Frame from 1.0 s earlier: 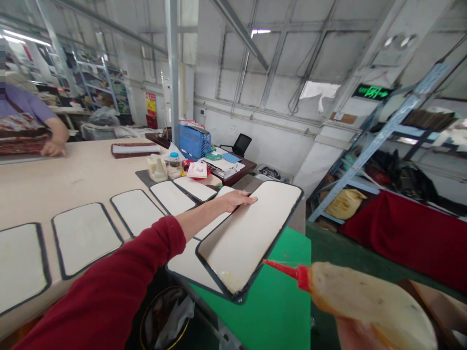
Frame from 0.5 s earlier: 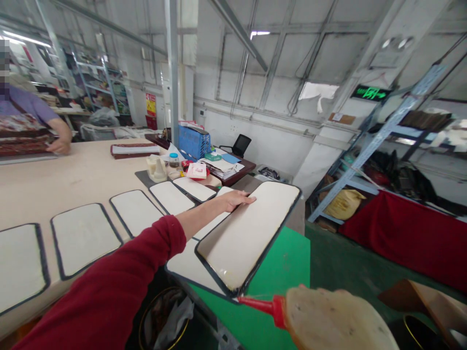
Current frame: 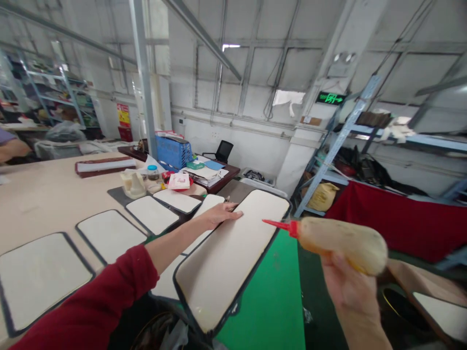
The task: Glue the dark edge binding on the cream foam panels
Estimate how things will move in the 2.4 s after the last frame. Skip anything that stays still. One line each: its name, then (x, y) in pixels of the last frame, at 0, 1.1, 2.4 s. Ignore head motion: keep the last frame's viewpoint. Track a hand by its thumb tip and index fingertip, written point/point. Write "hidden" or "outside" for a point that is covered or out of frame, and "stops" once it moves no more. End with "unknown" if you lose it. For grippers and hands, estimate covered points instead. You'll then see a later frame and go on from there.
glue squeeze bottle with red nozzle: (338, 243) (269, 296) (288, 281)
cream foam panel with dark binding: (232, 259) (233, 258) (214, 286)
left hand: (247, 215)/(247, 210) (240, 233)/(242, 214) (219, 245)/(220, 227)
right hand: (333, 248)/(353, 230) (292, 287)/(293, 266) (288, 292)/(291, 271)

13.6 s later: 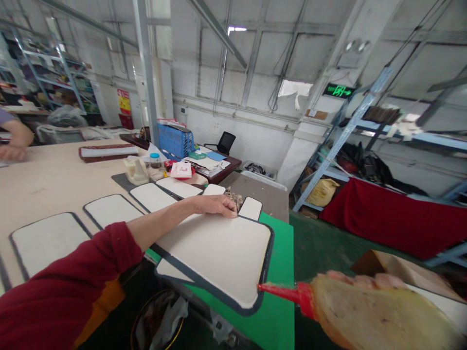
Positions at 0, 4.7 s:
glue squeeze bottle with red nozzle: (376, 316) (333, 297)
cream foam panel with dark binding: (217, 255) (238, 243)
left hand: (243, 221)/(231, 220) (244, 196)/(242, 200)
right hand: (326, 260)/(339, 253) (318, 263)/(326, 259)

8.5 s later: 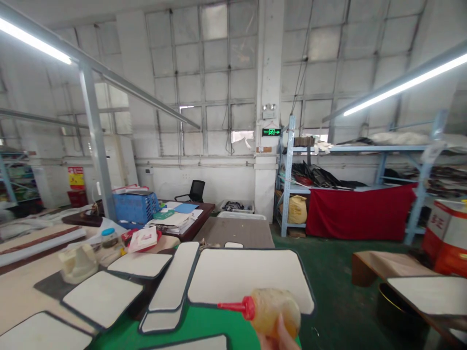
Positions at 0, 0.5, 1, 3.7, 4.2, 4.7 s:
glue squeeze bottle with red nozzle: hidden hidden (364, 325) hidden hidden (321, 321)
cream foam panel with dark binding: (249, 278) (230, 302) (199, 315) (189, 322) (193, 333) (199, 342)

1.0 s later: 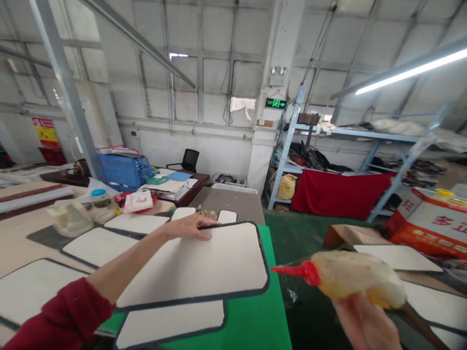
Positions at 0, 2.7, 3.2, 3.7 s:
glue squeeze bottle with red nozzle: (352, 277) hidden hidden (316, 273)
cream foam panel with dark binding: (198, 265) (189, 270) (193, 278) (198, 284)
left hand: (210, 241)/(220, 225) (198, 241)/(212, 232) stops

